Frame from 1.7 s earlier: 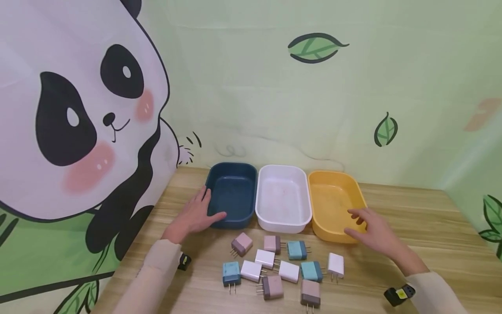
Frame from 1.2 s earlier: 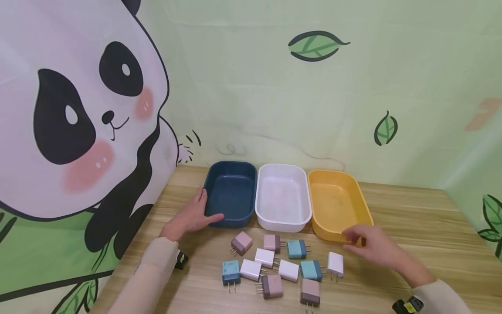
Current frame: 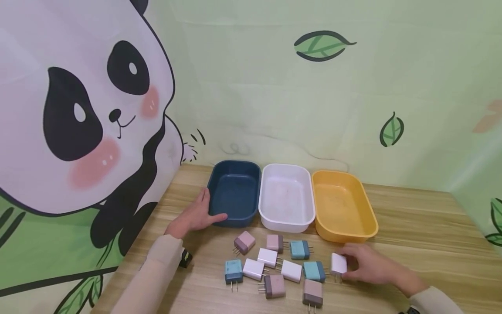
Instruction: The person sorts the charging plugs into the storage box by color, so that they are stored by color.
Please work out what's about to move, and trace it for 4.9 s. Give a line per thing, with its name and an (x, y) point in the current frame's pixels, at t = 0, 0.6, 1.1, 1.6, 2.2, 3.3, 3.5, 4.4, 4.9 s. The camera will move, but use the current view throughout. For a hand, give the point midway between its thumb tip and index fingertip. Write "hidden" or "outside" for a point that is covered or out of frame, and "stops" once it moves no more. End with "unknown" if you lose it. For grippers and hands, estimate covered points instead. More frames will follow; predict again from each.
white charging plug: (339, 263) (336, 258) (322, 250) (308, 235) (293, 223) (268, 208) (265, 207) (252, 200) (252, 195)
right hand: (326, 257) (324, 255) (312, 244) (298, 231) (286, 220) (262, 207) (261, 206) (249, 199) (248, 194)

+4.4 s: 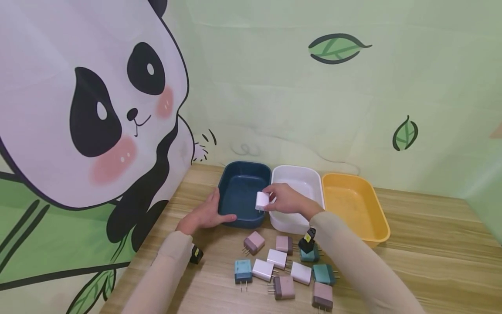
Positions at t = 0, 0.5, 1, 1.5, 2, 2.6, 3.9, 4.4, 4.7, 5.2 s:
right hand: (258, 199) (258, 195) (258, 192) (259, 187) (269, 188) (287, 207) (293, 259) stops

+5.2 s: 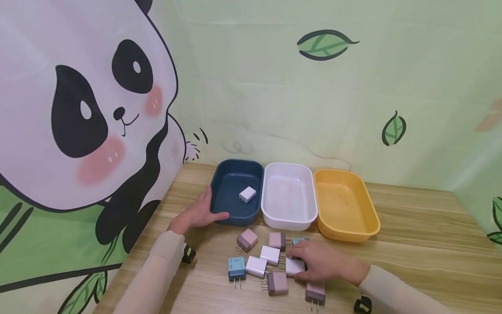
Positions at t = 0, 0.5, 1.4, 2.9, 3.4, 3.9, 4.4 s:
white charging plug: (295, 267) (296, 260) (294, 248) (280, 229) (271, 221) (264, 213) (257, 206)
right hand: (284, 257) (285, 252) (282, 240) (269, 223) (261, 216) (256, 207) (250, 202)

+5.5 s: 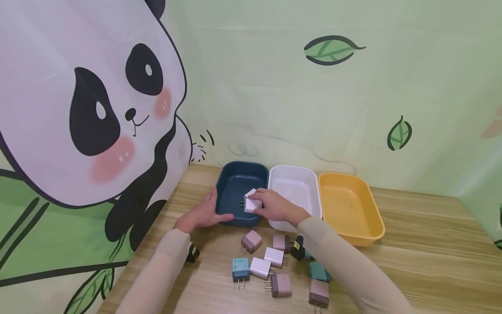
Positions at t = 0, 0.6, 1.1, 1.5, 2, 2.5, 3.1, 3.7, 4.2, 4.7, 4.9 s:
white charging plug: (274, 256) (274, 256) (274, 256) (274, 256) (274, 256) (274, 256) (273, 256) (272, 256) (273, 253) (272, 247) (271, 242)
right hand: (247, 201) (246, 203) (252, 201) (262, 204) (265, 223) (267, 245) (266, 250) (264, 249) (264, 245) (262, 240) (262, 236)

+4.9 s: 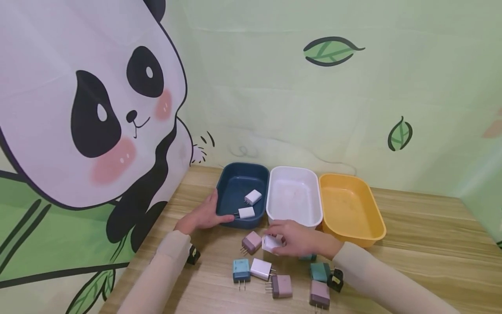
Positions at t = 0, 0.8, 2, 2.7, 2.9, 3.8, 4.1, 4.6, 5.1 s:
white charging plug: (271, 243) (269, 226) (258, 204) (253, 198) (252, 196) (242, 194) (228, 206) stops
right hand: (263, 237) (260, 219) (251, 199) (248, 193) (246, 193) (237, 191) (238, 186) (244, 190) (254, 203)

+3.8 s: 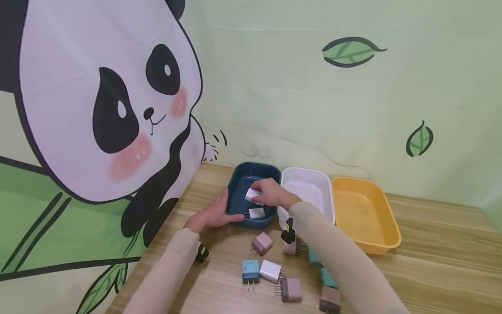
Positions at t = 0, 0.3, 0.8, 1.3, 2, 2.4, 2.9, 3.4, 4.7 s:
white charging plug: (253, 194) (239, 206) stops
white charging plug: (271, 270) (271, 270) (271, 270) (271, 270) (271, 270) (271, 270) (271, 270) (269, 270) (272, 260)
right hand: (248, 191) (248, 186) (255, 191) (264, 204) (269, 226) (267, 246) (265, 258) (264, 262) (267, 252)

